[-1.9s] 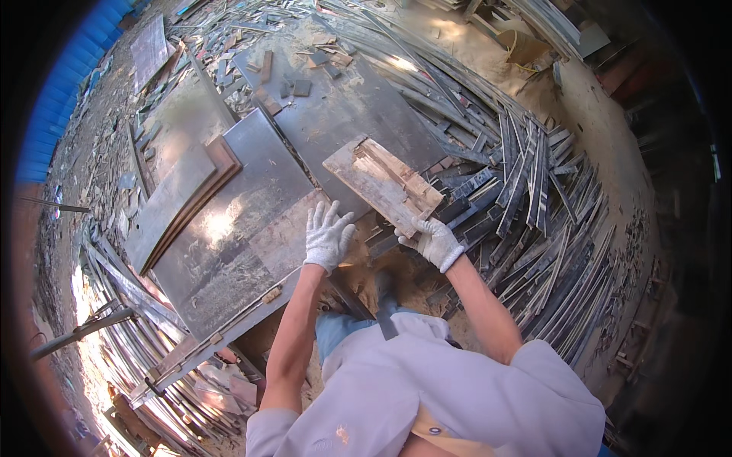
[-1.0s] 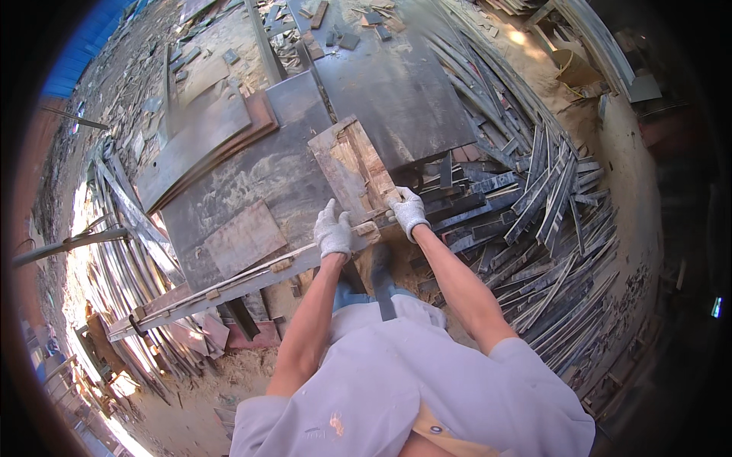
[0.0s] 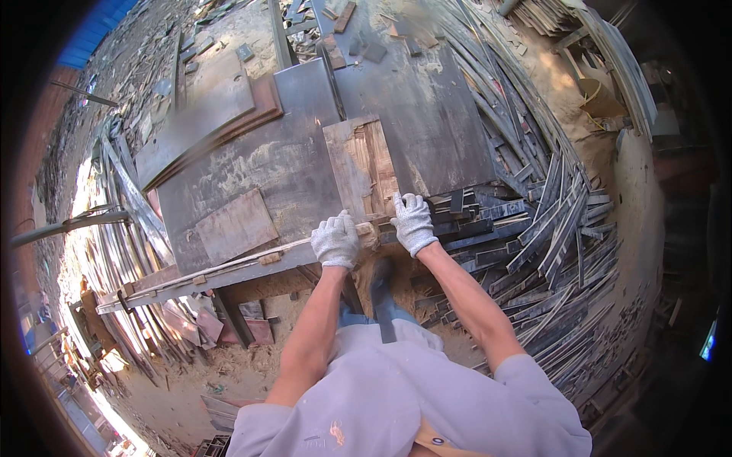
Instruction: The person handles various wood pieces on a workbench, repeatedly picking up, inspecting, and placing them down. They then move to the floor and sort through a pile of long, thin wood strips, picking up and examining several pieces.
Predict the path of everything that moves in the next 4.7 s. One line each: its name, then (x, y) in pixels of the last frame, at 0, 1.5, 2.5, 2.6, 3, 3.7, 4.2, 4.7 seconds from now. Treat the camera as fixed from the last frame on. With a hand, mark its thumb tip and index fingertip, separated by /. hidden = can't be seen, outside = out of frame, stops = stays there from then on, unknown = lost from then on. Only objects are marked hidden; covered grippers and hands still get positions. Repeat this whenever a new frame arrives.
worn splintered wood board: (361, 171) (379, 198) (403, 187) (407, 197) (413, 227) (408, 212) (381, 227) (367, 238)
dark sliding saw table: (252, 177) (272, 191) (295, 185) (295, 185) (295, 185) (297, 183) (293, 214) (303, 235)
small narrow wood offcut: hidden hidden hidden hidden hidden hidden (432, 214) (453, 301)
left hand: (348, 219)/(345, 215) (376, 228)/(374, 229) (396, 239)/(358, 205) (399, 246)/(362, 206) (381, 271)/(372, 226) (378, 255)/(372, 213) (378, 259)/(367, 218) (368, 256)/(362, 244)
right hand: (397, 217)/(397, 196) (478, 283)/(484, 292) (433, 168)/(432, 170) (435, 183)/(434, 184) (439, 223)/(436, 224) (449, 211)/(441, 192) (445, 232)/(456, 213) (456, 315)/(455, 304)

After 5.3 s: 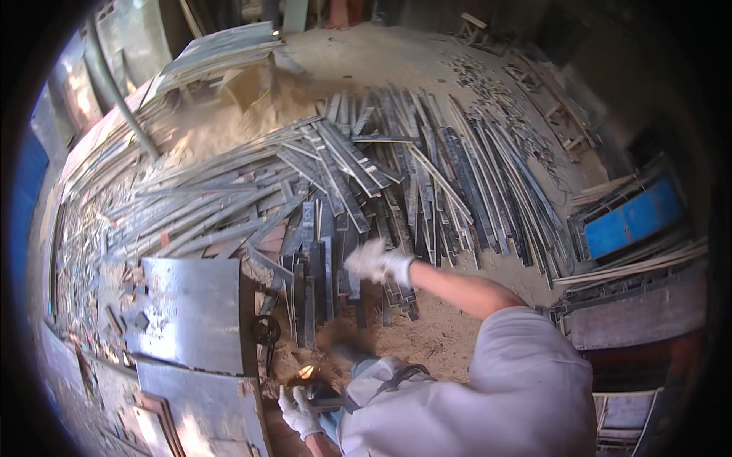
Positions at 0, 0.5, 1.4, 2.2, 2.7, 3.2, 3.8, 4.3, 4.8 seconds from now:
pinkish rectangular plywood board: (219, 450) outside (232, 365) (215, 367) (224, 383) (235, 382) hidden hidden hidden
long grey board with holes: (151, 432) (151, 432) (151, 432) (151, 432) (151, 432) (151, 432) (151, 432) (151, 432) (212, 456)
dark sliding saw table: (204, 411) (204, 440) (204, 440) (200, 447) (212, 448) (200, 429) (234, 409) (226, 446) (226, 446)
left hand: (292, 394)/(279, 391) outside (238, 404)/(235, 407) (230, 410)/(228, 412) (239, 403)/(228, 413) (241, 401)/(243, 400) (262, 399)/(258, 397) outside outside
right hand: (366, 266)/(364, 265) (293, 299)/(291, 297) (235, 331)/(233, 327) (224, 338)/(221, 336) (258, 334)/(259, 332) (242, 377)/(244, 364) (480, 107)/(475, 112) (191, 388)/(191, 380) (177, 408)/(172, 394)

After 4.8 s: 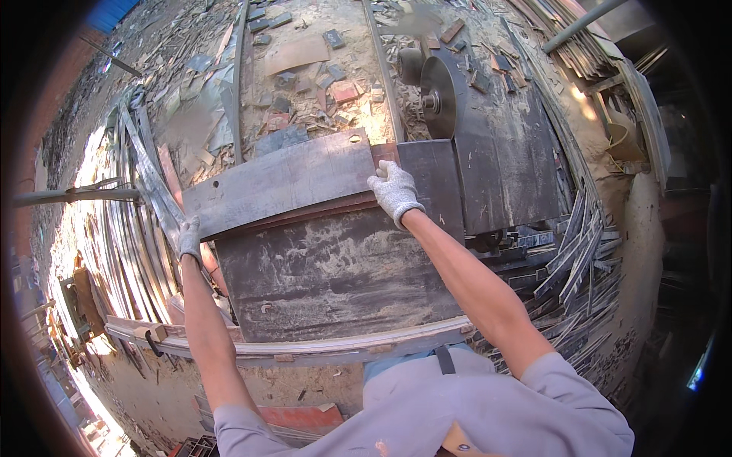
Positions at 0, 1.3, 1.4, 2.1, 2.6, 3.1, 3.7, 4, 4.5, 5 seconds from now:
long grey board with holes: (280, 182) (417, 294) (415, 296) (411, 294) (417, 285) (417, 268) (375, 239) (417, 277) (405, 347) (446, 381)
dark sliding saw table: (337, 263) (337, 263) (337, 263) (337, 263) (365, 236) (360, 239) (359, 210) (422, 247) (370, 324) (384, 349)
grey square offcut with hole: hidden hidden hidden hidden hidden hidden (501, 334) (555, 444) hidden hidden
left hand: (208, 208)/(199, 210) (316, 310)/(299, 297) (318, 311)/(298, 300) (322, 309)/(303, 298) (321, 304)/(310, 293) (320, 302)/(308, 289) (307, 288)/(297, 271) (368, 317)/(357, 302) (344, 380)/(334, 370) (388, 395)/(377, 388)
right hand: (379, 177)/(389, 164) (487, 288)/(491, 286) (485, 289)/(488, 285) (485, 292)/(491, 281) (500, 278)/(501, 269) (504, 262)/(504, 250) (507, 344)/(504, 341) (544, 453)/(543, 451) (493, 381)/(496, 372) (491, 366)/(497, 357)

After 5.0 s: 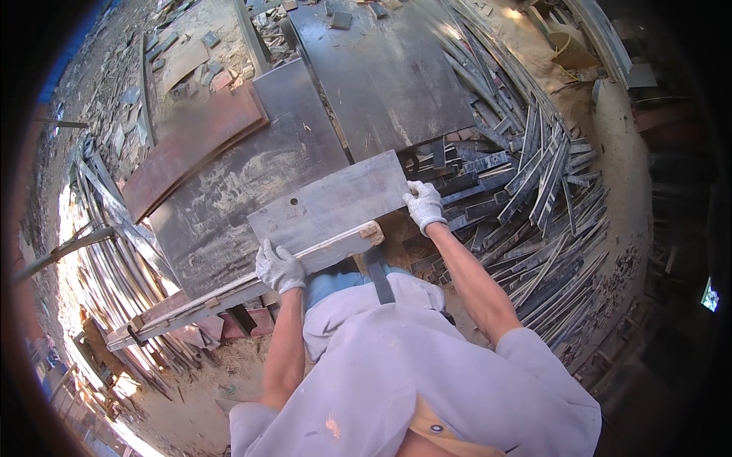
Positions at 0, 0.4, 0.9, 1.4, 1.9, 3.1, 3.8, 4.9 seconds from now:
long grey board with holes: (332, 205) (325, 195) (317, 186) (260, 203) (311, 245) (375, 277) (379, 275) (417, 332)
dark sliding saw table: (254, 183) (244, 175) (240, 182) (232, 179) (286, 217) (303, 283) (314, 289) (370, 355)
left hand: (280, 249)/(265, 240) (271, 242)/(259, 233) (266, 238)/(255, 230) (255, 224)/(249, 215) (300, 282)/(293, 273) (342, 315)/(336, 306) (346, 314)/(337, 303) (399, 356)/(390, 351)
right hand: (405, 197)/(410, 184) (405, 185)/(401, 171) (397, 165)/(393, 151) (461, 263)/(457, 265) (527, 297)/(524, 298) (430, 266)/(427, 262) (430, 262)/(428, 253) (475, 326)/(476, 318)

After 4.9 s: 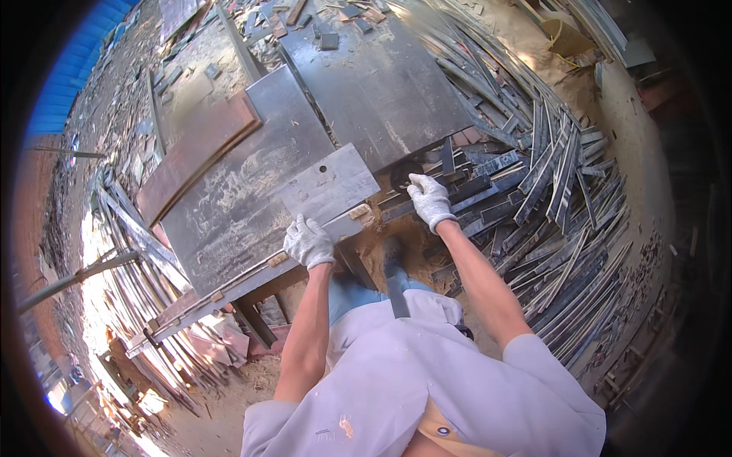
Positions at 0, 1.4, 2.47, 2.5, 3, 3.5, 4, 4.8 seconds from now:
long grey board with holes: (328, 187) (324, 176) (328, 182) (326, 183) (336, 182) (339, 185) (338, 175) (332, 175)
dark sliding saw table: (254, 189) (244, 202) (241, 177) (241, 177) (241, 177) (241, 177) (242, 187) (251, 197)
left hand: (305, 220)/(296, 215) (305, 213)/(303, 206) (321, 212)/(306, 207) (324, 209)/(306, 206) (326, 200)/(318, 195) (330, 214)/(323, 208) (326, 206)/(321, 200) (328, 195)/(325, 196)
right hand: (413, 184)/(414, 174) (387, 171)/(380, 160) (375, 185)/(381, 182) (364, 184)/(369, 181) (368, 186)/(371, 168) (375, 191)/(373, 173) (383, 185)/(373, 170) (383, 193)/(388, 181)

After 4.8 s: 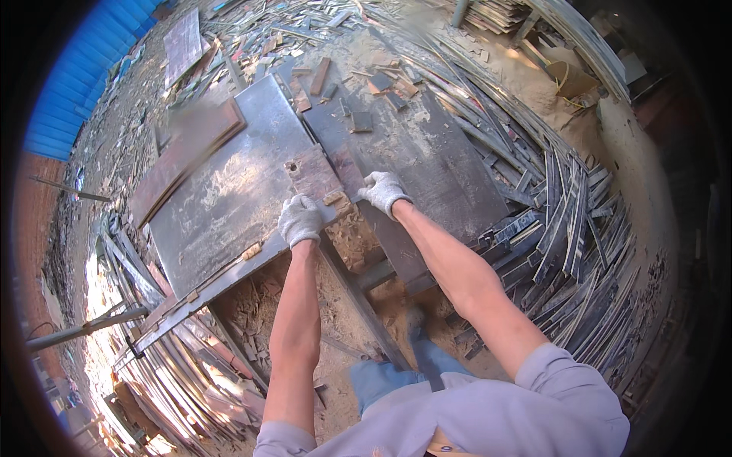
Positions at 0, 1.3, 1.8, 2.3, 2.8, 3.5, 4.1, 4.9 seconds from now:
long grey board with holes: (313, 177) (522, 308) hidden hidden hidden hidden hidden hidden
long red-brown plank: (185, 157) (185, 157) (185, 157) (241, 280) (221, 285) (284, 352) (345, 335) (254, 298)
long weathered brown plank: hidden hidden (251, 297) (257, 298) (234, 299) (279, 329) (344, 322) (316, 327)
dark sliding saw table: (238, 194) (349, 285) (293, 332) stops
left hand: (310, 195)/(308, 199) (377, 318)/(370, 300) (276, 343)/(260, 339) (197, 326)/(197, 346) (162, 311)/(160, 311) (356, 354)/(374, 338) (256, 351)/(226, 351) (235, 385)/(223, 385)
right hand: (364, 193)/(370, 183) (539, 310)/(534, 319) (503, 306)/(499, 302) (309, 241)/(326, 217) (320, 290)/(335, 270) (423, 298)/(402, 292) (452, 308)/(450, 284) (428, 268)/(428, 239)

